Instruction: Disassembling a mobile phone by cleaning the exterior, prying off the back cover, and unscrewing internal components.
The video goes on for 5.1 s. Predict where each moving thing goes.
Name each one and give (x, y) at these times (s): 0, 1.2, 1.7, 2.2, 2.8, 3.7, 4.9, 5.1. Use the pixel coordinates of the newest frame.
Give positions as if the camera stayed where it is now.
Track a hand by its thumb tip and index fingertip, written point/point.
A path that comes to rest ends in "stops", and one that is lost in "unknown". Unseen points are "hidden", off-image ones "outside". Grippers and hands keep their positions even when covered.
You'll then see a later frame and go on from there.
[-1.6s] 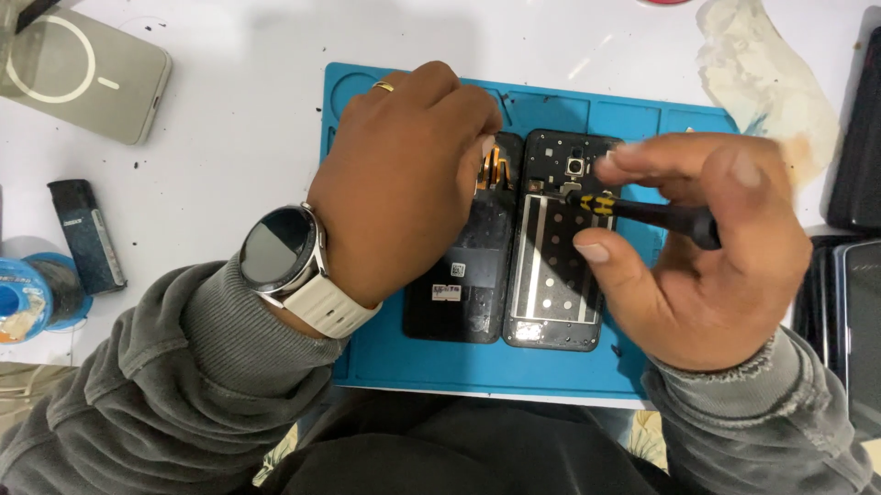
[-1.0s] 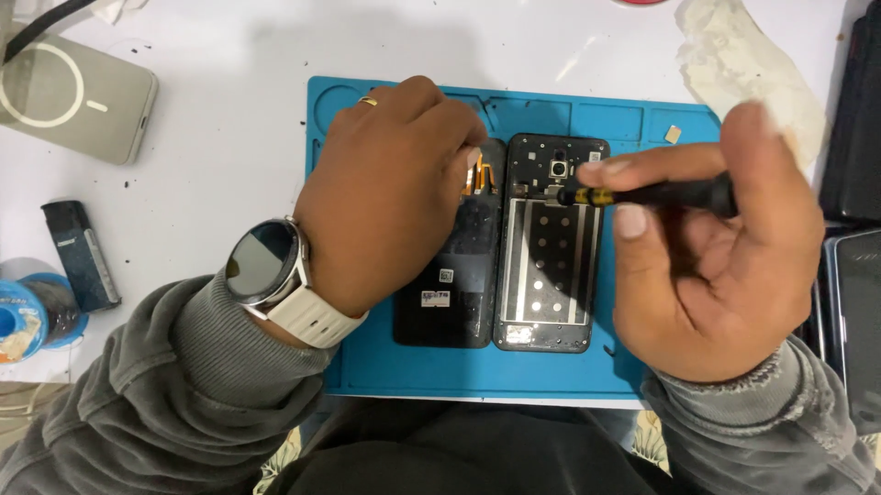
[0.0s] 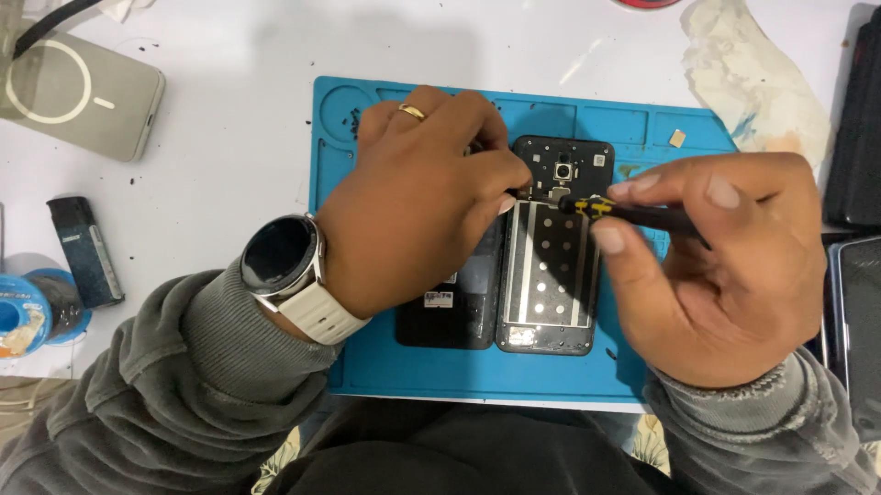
black and yellow precision screwdriver: (626, 212) (769, 191) (792, 122) (782, 142) (771, 161) (643, 143) (634, 148) (616, 158)
left hand: (504, 186)/(512, 191) (520, 192)/(510, 196) (491, 174)/(495, 213) (477, 197)/(503, 215) (461, 179)/(471, 207) (444, 150)/(417, 157) (433, 131)/(411, 137) (430, 132)/(406, 143)
right hand: (612, 220)/(712, 178) (778, 177)/(768, 176) (847, 125)/(810, 98) unknown

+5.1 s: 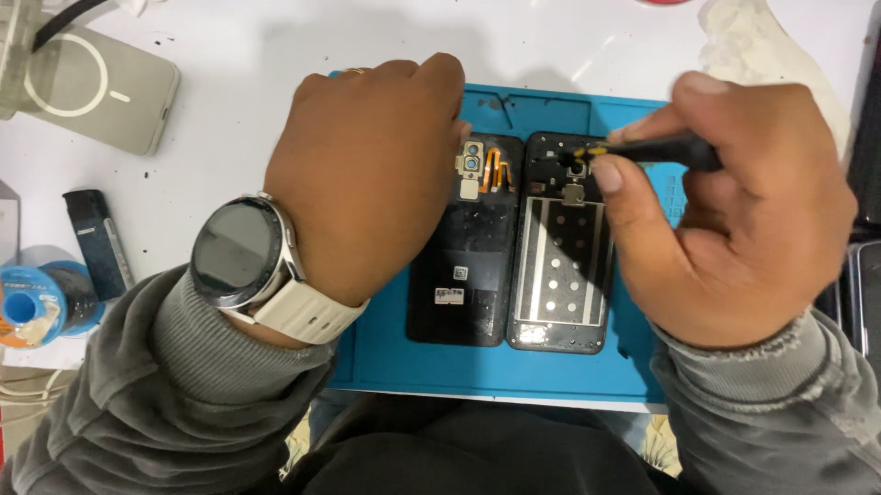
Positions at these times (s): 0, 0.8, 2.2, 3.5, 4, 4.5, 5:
black and yellow precision screwdriver: (636, 150) (627, 124) (653, 107) (674, 115) (828, 70) (821, 62) (724, 89)
left hand: (442, 126)/(419, 137) (446, 126)/(422, 143) (517, 142)/(526, 137) (520, 163)/(530, 155) (515, 153)/(527, 154) (523, 124)/(519, 145) (525, 128)/(524, 148)
right hand: (611, 148)/(695, 80) (569, 130)/(656, 52) (630, 126)/(711, 14) (669, 127)/outside (787, 83)/outside (815, 65)/outside (709, 96)/outside

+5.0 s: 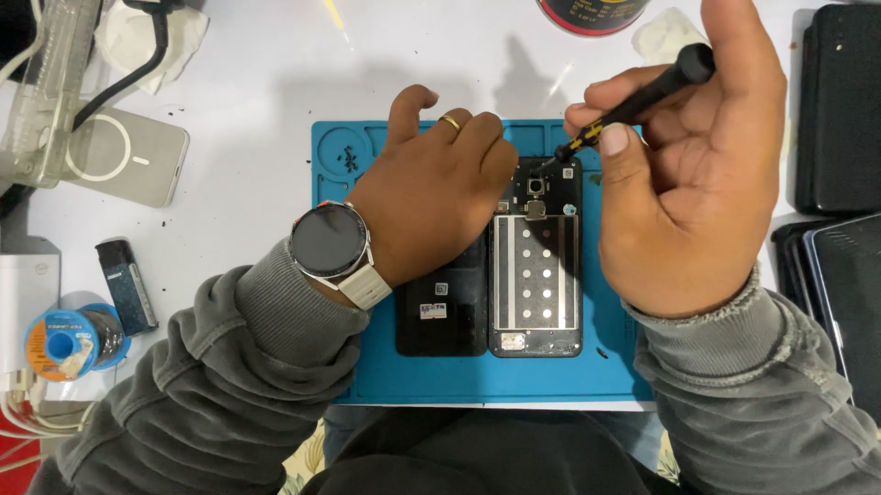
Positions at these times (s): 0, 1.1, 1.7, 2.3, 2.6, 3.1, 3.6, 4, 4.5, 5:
black and yellow precision screwdriver: (626, 111) (591, 152) (580, 153) (607, 137) (599, 154) (601, 139) (603, 129) (695, 88) (709, 85) (692, 103)
left hand: (485, 155)/(484, 173) (455, 177)/(455, 194) (452, 170)/(460, 159) (461, 184)/(491, 166) (460, 179)/(473, 180) (459, 181)/(472, 182) (469, 177)/(477, 177) (510, 179)/(504, 180) (506, 157)/(504, 172) (459, 186)/(469, 187)
right hand: (619, 117)/(719, 2) (551, 160)/(606, 85) (572, 168)/(610, 77) (578, 154)/(622, 74) (565, 158)/(614, 87) (589, 159)/(641, 51) (575, 153)/(654, 46) (682, 100)/outside (716, 88)/(787, 21) (685, 98)/outside

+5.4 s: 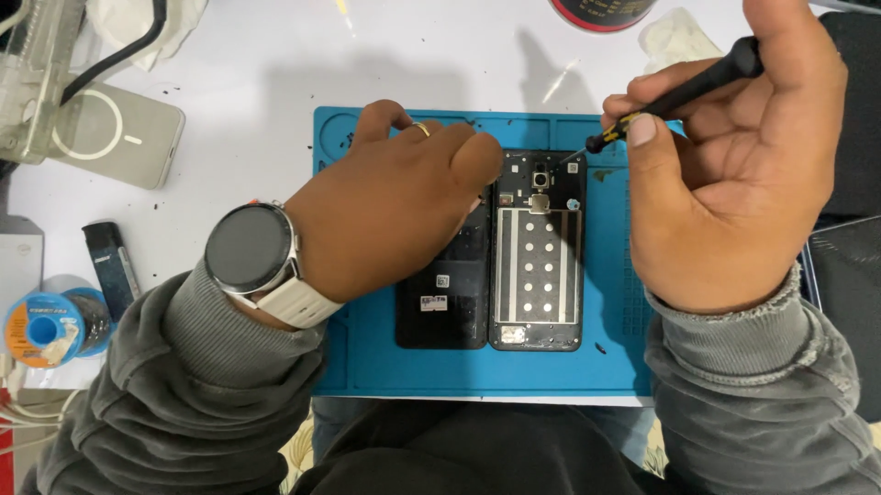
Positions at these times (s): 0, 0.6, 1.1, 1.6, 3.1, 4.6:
black and yellow precision screwdriver: (661, 106) (633, 137) (635, 126) (643, 119) (631, 138) (535, 138)
left hand: (444, 176)/(465, 184) (461, 121)/(448, 115) (455, 108)/(446, 114) (457, 115)/(450, 122) (461, 120)/(448, 134) (460, 123)/(448, 135)
right hand: (650, 102)/outside (587, 137)/(653, 74) (614, 127)/(674, 47) (627, 128)/(719, 18) (589, 140)/(690, 37) (551, 172)/(551, 67)

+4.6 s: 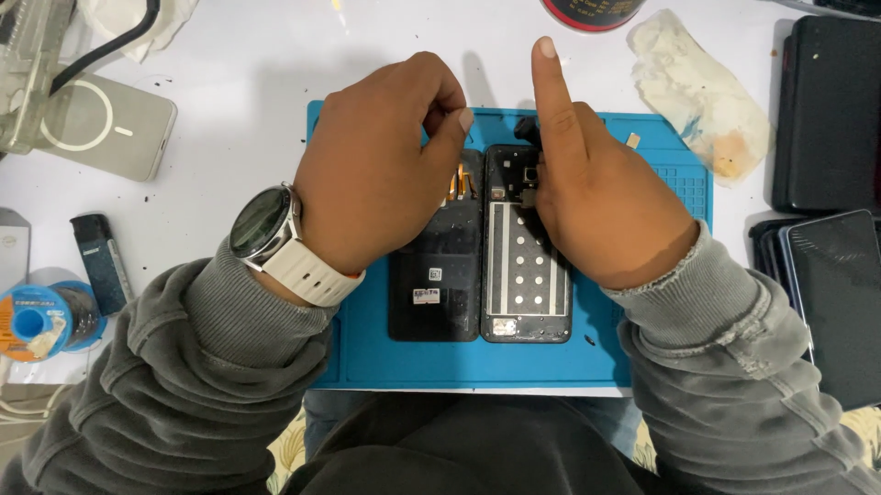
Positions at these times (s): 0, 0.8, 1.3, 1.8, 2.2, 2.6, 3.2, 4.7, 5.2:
black and yellow precision screwdriver: (530, 133) (552, 136) (523, 131) (553, 125) (477, 181) (476, 192) (747, 112) (639, 110) (649, 111)
left hand: (457, 117)/(445, 128) (453, 118)/(444, 126) (452, 118)/(443, 126) (444, 111)/(434, 127) (446, 107)/(434, 113) (440, 106)/(434, 115) (488, 157)/(471, 132) (472, 229)/(478, 145) (473, 229)/(477, 141)
right hand: (545, 168)/(546, 63) (559, 172)/(564, 60) (548, 177)/(531, 69) (556, 172)/(567, 56) (492, 214)/(493, 102) (481, 205)/(486, 106) (751, 77)/(707, 82) (620, 110)/(657, 19) (612, 104)/(673, 19)

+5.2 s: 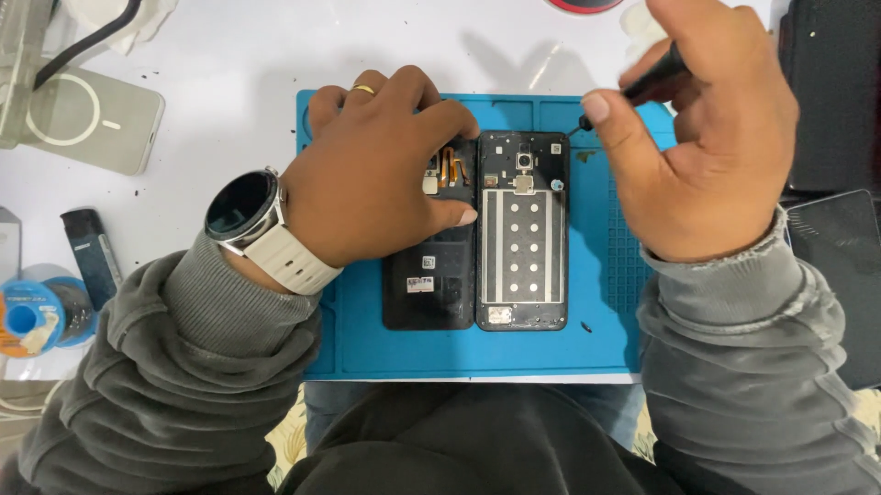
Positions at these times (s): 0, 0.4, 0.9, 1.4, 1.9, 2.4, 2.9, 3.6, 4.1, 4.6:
black and yellow precision screwdriver: (636, 91) (649, 82) (643, 84) (635, 91) (660, 74) (580, 103) (546, 109) (540, 99) (581, 106) (557, 122)
right hand: (599, 85)/outside (625, 75)/outside (638, 90)/outside (607, 93)/outside (669, 83)/outside (579, 142)/(591, 22) (578, 135)/(551, 47) (582, 146)/(541, 52) (581, 143)/(571, 54) (569, 143)/(546, 67)

